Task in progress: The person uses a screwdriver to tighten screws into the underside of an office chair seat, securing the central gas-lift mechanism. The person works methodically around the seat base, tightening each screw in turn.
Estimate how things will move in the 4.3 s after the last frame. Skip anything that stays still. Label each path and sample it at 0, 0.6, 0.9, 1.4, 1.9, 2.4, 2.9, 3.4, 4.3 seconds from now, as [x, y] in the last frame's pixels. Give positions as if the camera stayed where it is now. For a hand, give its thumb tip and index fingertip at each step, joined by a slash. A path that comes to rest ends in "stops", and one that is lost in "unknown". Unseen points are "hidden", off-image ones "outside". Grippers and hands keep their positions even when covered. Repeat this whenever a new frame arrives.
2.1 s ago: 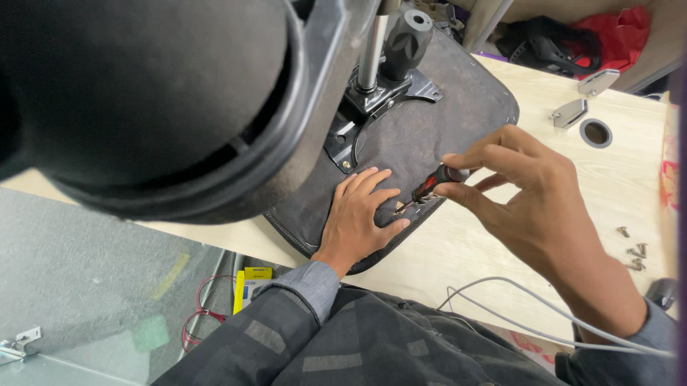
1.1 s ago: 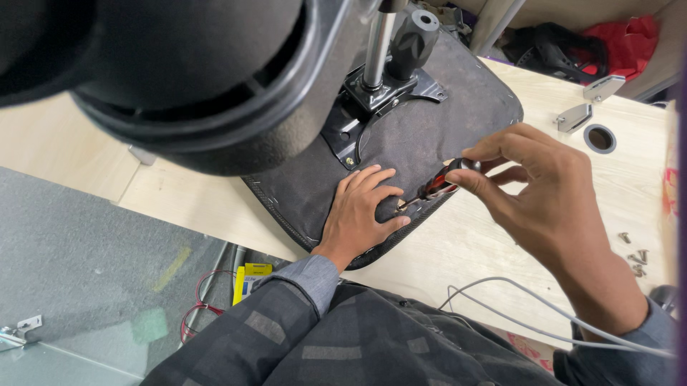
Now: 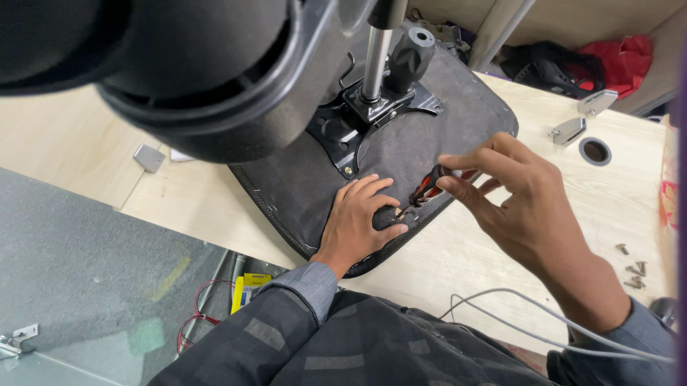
right hand: [447, 186]/[445, 165] [438, 187]/[438, 168] [454, 190]/[450, 172] [445, 193]/[440, 162] [448, 180]/[456, 167] [456, 187]/[455, 155] [451, 185]/[454, 169] [444, 186]/[464, 174] [449, 179]/[457, 161]

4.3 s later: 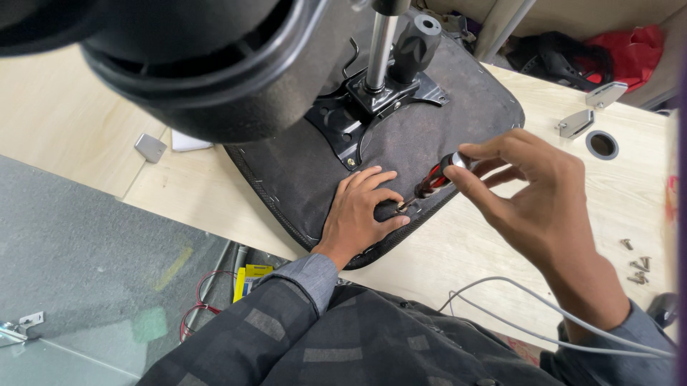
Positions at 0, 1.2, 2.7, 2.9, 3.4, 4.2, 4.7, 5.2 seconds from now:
left hand: [407, 223]/[397, 205] [409, 223]/[395, 181] stops

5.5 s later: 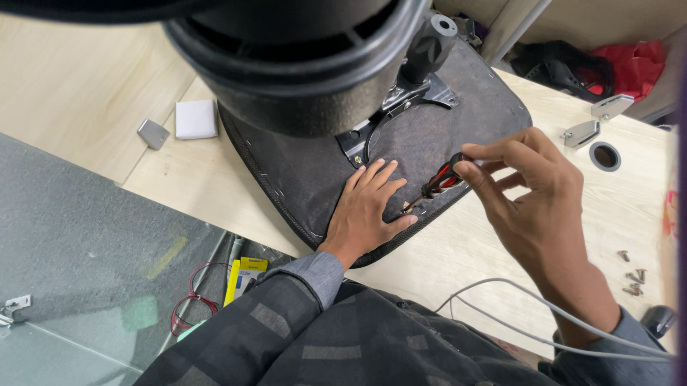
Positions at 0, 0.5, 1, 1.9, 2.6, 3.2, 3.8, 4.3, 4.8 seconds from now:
right hand: [462, 167]/[467, 156] [458, 163]/[467, 143] [464, 169]/[464, 148] [454, 174]/[449, 143] [456, 167]/[464, 151] [435, 192]/[455, 153] [428, 198]/[456, 157] [436, 186]/[470, 158] [438, 181]/[472, 142]

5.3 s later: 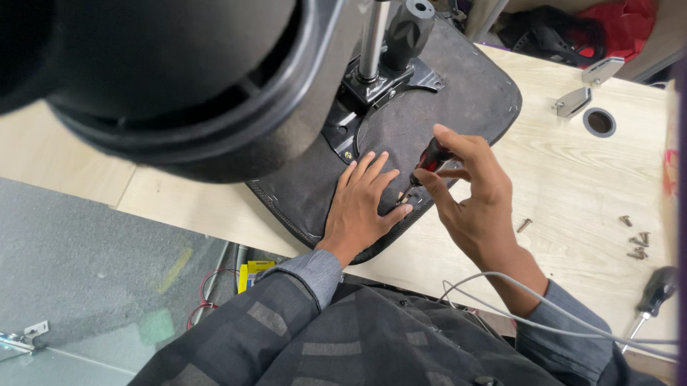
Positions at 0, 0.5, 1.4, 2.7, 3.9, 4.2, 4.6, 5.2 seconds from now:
right hand: [420, 172]/[436, 126] [414, 175]/[431, 129] [417, 179]/[434, 139] [432, 180]/[446, 146] [419, 175]/[455, 151] [422, 182]/[448, 153] [431, 181]/[461, 149] [430, 178]/[452, 153]

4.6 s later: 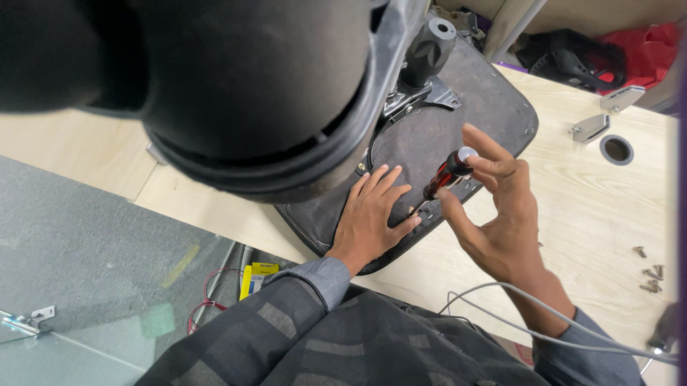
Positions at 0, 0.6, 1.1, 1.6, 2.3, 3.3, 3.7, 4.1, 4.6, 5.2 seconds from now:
red and black screwdriver: [443, 178] [441, 180] [431, 183] [439, 183] [440, 186] [428, 185] [438, 189] [431, 194] [439, 189] [442, 194]
left hand: [419, 219]/[405, 187] [417, 220]/[403, 188] [415, 219]/[403, 186] [416, 216]/[402, 184] [416, 213]/[403, 180] [420, 248]/[404, 181] [421, 250]/[405, 183] [417, 251]/[406, 202] [419, 250]/[404, 201] [413, 235]/[399, 188]
right hand: [444, 197]/[477, 167] [444, 194]/[467, 171] [435, 200]/[442, 172] [447, 194]/[457, 163] [437, 192]/[468, 170] [426, 192]/[446, 155] [430, 188]/[456, 163] [446, 187]/[450, 170] [450, 168]/[464, 164] [447, 176]/[471, 168]

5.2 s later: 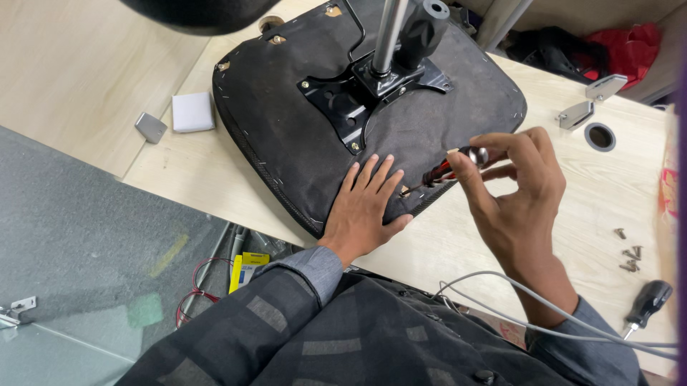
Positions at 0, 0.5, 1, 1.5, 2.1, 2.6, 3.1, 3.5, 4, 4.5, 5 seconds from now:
red and black screwdriver: [444, 172] [437, 165] [444, 169] [441, 168] [432, 165] [435, 161] [440, 159] [436, 166] [437, 168] [431, 173] [428, 186]
left hand: [410, 219]/[398, 171] [408, 217]/[392, 166] [372, 186]/[384, 171] [381, 186]/[383, 182] [381, 187]/[382, 185] [381, 187]/[382, 185] [381, 187]/[382, 185] [381, 186]/[383, 183] [380, 186]/[382, 175] stops
right hand: [450, 154]/[475, 145] [468, 167]/[458, 147] [461, 159]/[472, 147] [445, 170]/[457, 142] [440, 160]/[454, 140] [460, 161]/[458, 134] [459, 153]/[467, 127] [446, 156]/[463, 141] [442, 160]/[469, 151] [445, 173]/[465, 156] [444, 187]/[456, 174]

